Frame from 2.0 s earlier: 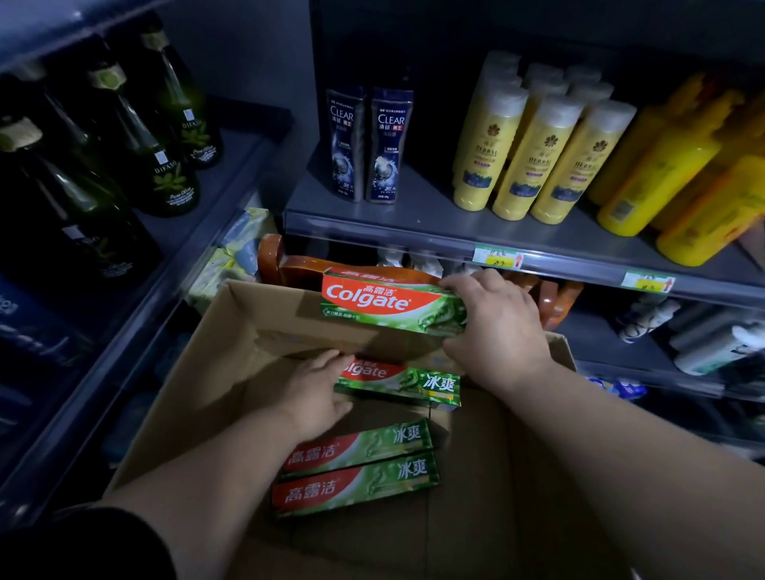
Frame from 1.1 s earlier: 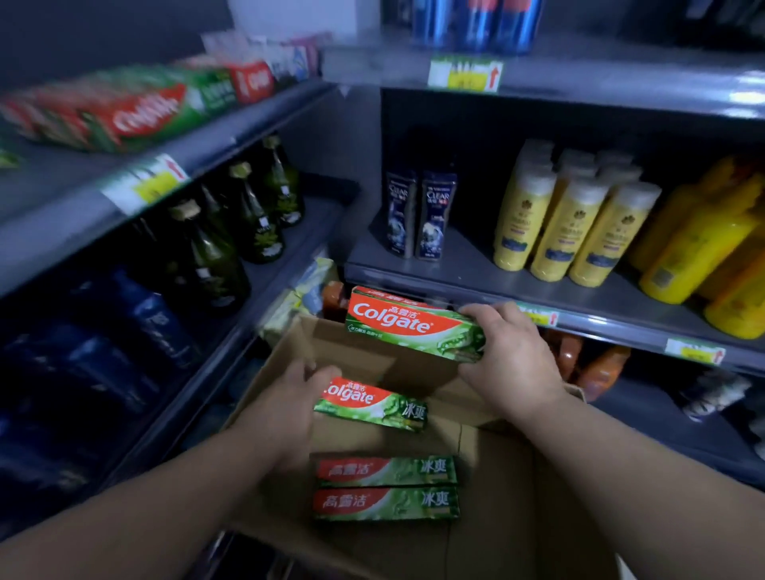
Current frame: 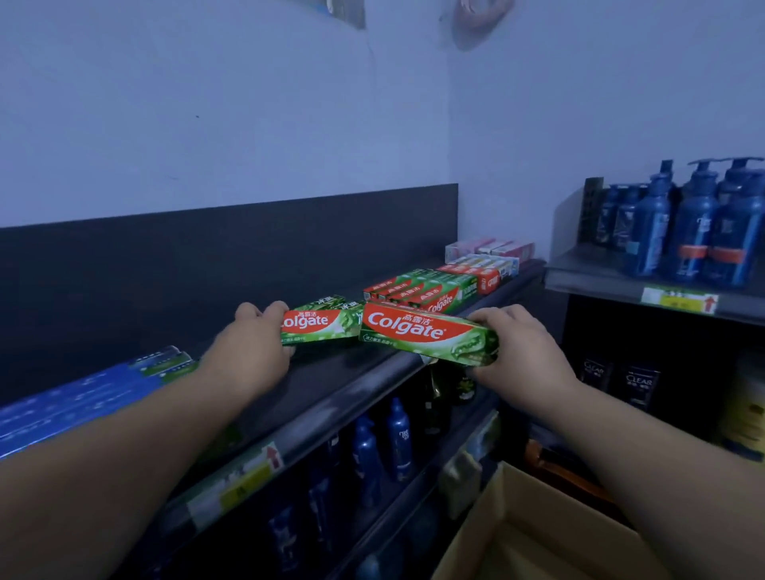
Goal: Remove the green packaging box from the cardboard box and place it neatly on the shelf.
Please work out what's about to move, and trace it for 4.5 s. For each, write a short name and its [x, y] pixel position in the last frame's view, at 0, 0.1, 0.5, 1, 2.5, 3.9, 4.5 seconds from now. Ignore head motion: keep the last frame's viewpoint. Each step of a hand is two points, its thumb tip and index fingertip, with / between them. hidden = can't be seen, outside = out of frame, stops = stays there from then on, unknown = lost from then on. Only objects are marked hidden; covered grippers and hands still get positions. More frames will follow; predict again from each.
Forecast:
green Colgate toothpaste box: [428, 335] [401, 328] [333, 343] [316, 344] [294, 330] hidden hidden
green Colgate toothpaste box: [316, 325] [305, 325] [313, 337] [300, 339] [307, 321] hidden hidden
left hand: [293, 344]/[285, 308] [291, 348]/[279, 311] [278, 389]/[275, 354] [270, 369]/[252, 338] [276, 348]/[293, 310] outside outside
right hand: [467, 366]/[466, 314] [447, 360]/[446, 307] [402, 346]/[375, 309] [387, 346]/[360, 315] [354, 337]/[351, 295] outside outside

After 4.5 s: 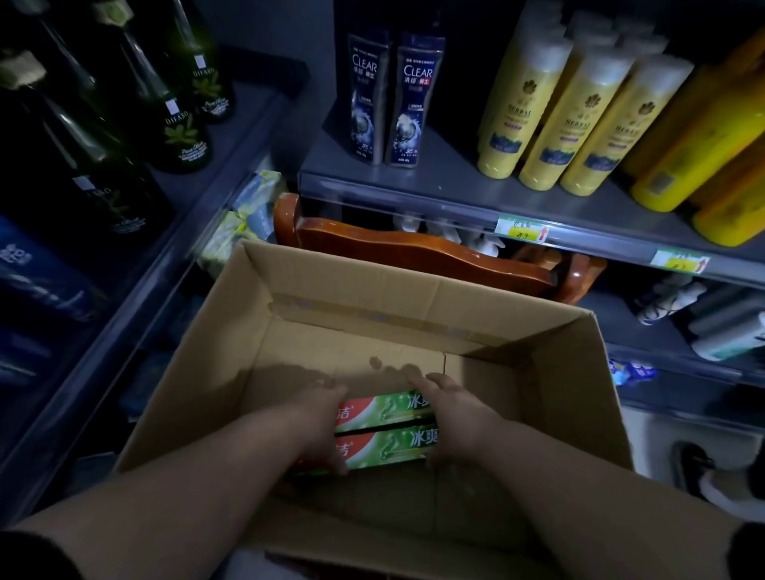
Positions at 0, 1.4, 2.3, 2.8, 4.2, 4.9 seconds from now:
green Colgate toothpaste box: [371, 447] [44, 414] hidden hidden outside outside
right hand: [429, 458]/[410, 368] [434, 360]/outside unknown

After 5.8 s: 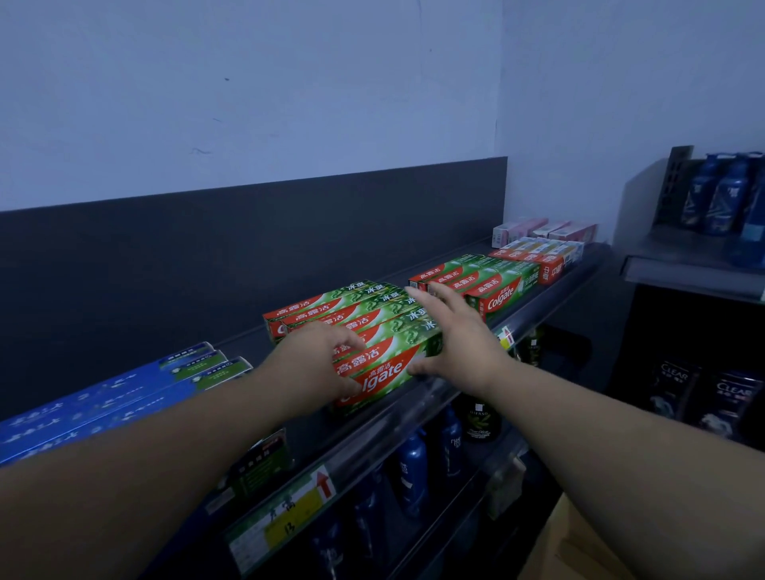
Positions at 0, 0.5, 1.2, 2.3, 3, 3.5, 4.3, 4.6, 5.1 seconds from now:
green Colgate toothpaste box: [350, 316] [350, 316] [350, 316] [350, 316] [350, 316] [358, 309] [364, 307] stops
green Colgate toothpaste box: [377, 336] [372, 331] [374, 334] [402, 325] stops
green Colgate toothpaste box: [390, 364] [384, 361] [389, 362] [428, 347] [418, 348] stops
pair of green Colgate toothpaste boxes: [325, 305] [325, 305] [318, 299] [343, 295] [336, 294] [347, 292] [339, 295] [336, 299] [343, 295]
left hand: [364, 386]/[368, 340] [354, 394]/[371, 350] [304, 278]/[297, 281] [350, 309]/[352, 328] [281, 271]/[278, 296] [299, 280]/[309, 303] [343, 285]/[295, 283] [346, 285]/[300, 290] [337, 269]/[271, 299]
right hand: [406, 368]/[407, 284] [403, 365]/[393, 304] [426, 311]/[426, 283] [413, 267]/[417, 281] [373, 276]/[369, 272] [386, 277]/[374, 275] [350, 303]/[349, 277] [352, 308]/[347, 283] [360, 301]/[361, 273]

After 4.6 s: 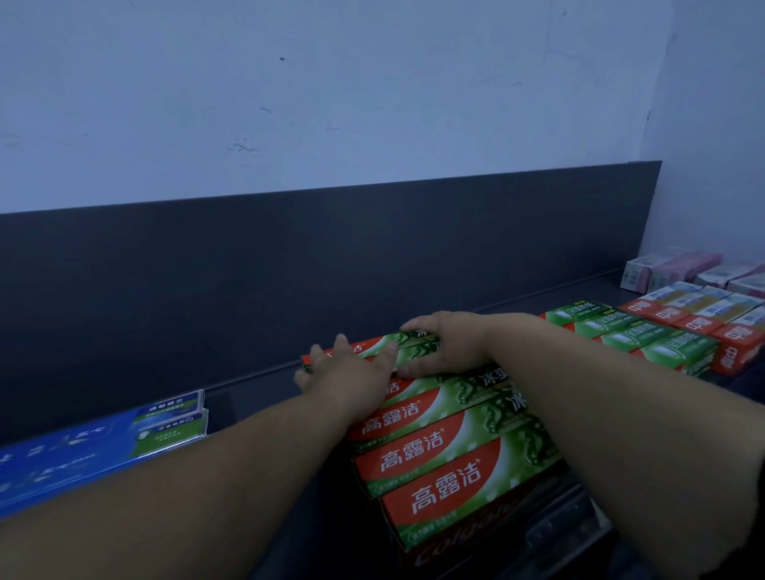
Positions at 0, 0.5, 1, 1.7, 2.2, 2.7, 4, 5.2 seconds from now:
pair of green Colgate toothpaste boxes: [378, 352] [386, 351] [382, 353] [391, 350] [394, 350] [383, 352] stops
left hand: [391, 338]/[335, 330] [375, 322]/[293, 342] [399, 340]/[327, 346] [387, 328]/[355, 336] [358, 326]/[325, 333] [408, 389]/[348, 371] [71, 443]/[18, 361] outside
right hand: [396, 370]/[401, 325] [408, 364]/[421, 314] [415, 374]/[429, 320] [414, 378]/[424, 317] [424, 356]/[438, 317] [470, 466]/[444, 379] [216, 503]/[273, 387] [150, 524]/[197, 450]

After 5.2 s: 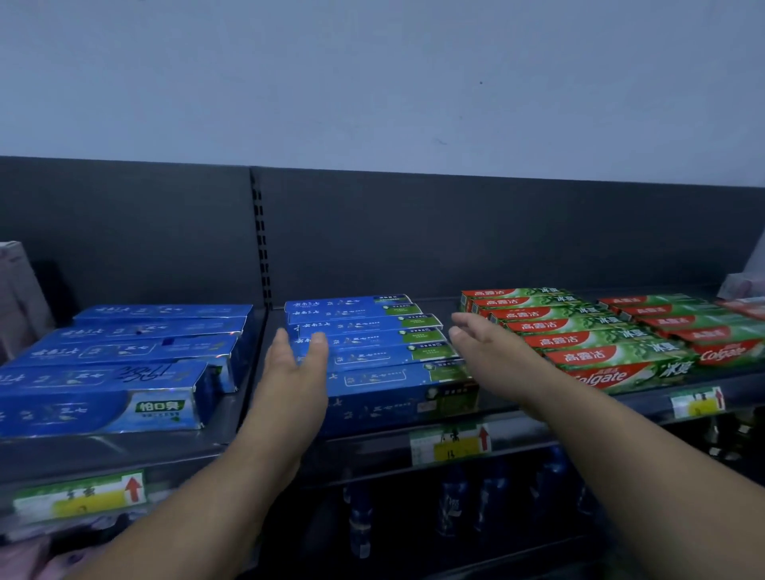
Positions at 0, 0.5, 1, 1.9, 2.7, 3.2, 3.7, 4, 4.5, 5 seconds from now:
left hand: [312, 333]/[284, 317] [321, 301]/[300, 315] [317, 302]/[296, 309] [360, 314]/[319, 296] [363, 303]/[330, 287] [370, 323]/[335, 300] [382, 359]/[335, 320] [366, 349]/[333, 319] [353, 322]/[313, 284] [363, 319]/[321, 293]
right hand: [451, 324]/[450, 307] [429, 307]/[421, 304] [434, 306]/[424, 306] [375, 340]/[384, 299] [359, 332]/[362, 297] [387, 336]/[384, 295] [413, 394]/[410, 326] [417, 351]/[424, 322] [406, 328]/[418, 285] [391, 319]/[403, 290]

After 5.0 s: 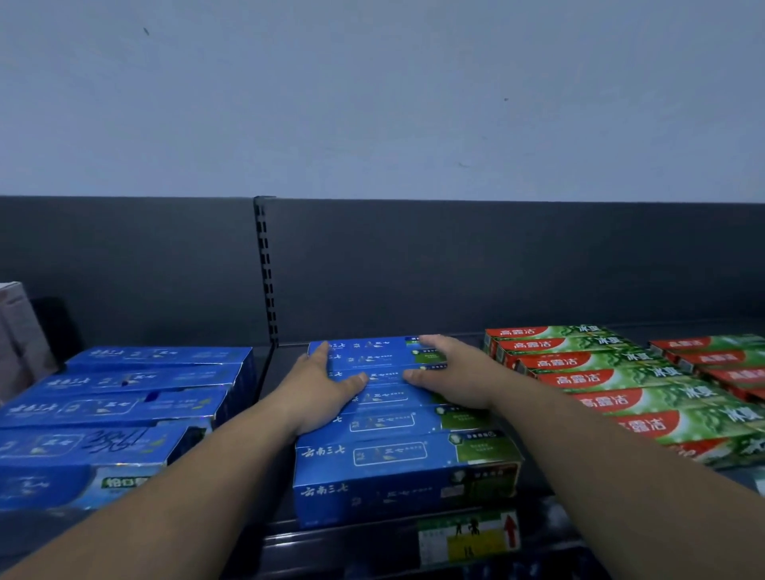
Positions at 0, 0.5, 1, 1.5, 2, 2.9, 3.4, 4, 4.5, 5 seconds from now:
pair of blue toothpaste boxes: [90, 448] [90, 448] [90, 448] [90, 448] [80, 456] [115, 464] [112, 469] [112, 469] [112, 469] [101, 459]
pair of blue toothpaste boxes: [149, 368] [149, 368] [149, 368] [149, 368] [149, 368] [149, 368] [142, 372] [158, 375] [136, 390] [120, 386]
left hand: [369, 369]/[326, 336] [341, 364]/[311, 338] [321, 438]/[301, 378] outside outside [9, 420]/[32, 388] [38, 364]/[52, 360] [80, 331]/[98, 348] [30, 374]/[55, 380] [16, 375]/[36, 376]
right hand: [401, 370]/[418, 332] [402, 387]/[417, 329] [354, 502]/[383, 396] [114, 495]/[142, 419] [80, 503]/[143, 420] [113, 434]/[180, 397] [144, 378]/[206, 345] [171, 358]/[218, 334] [145, 379]/[205, 350] [111, 400]/[194, 356]

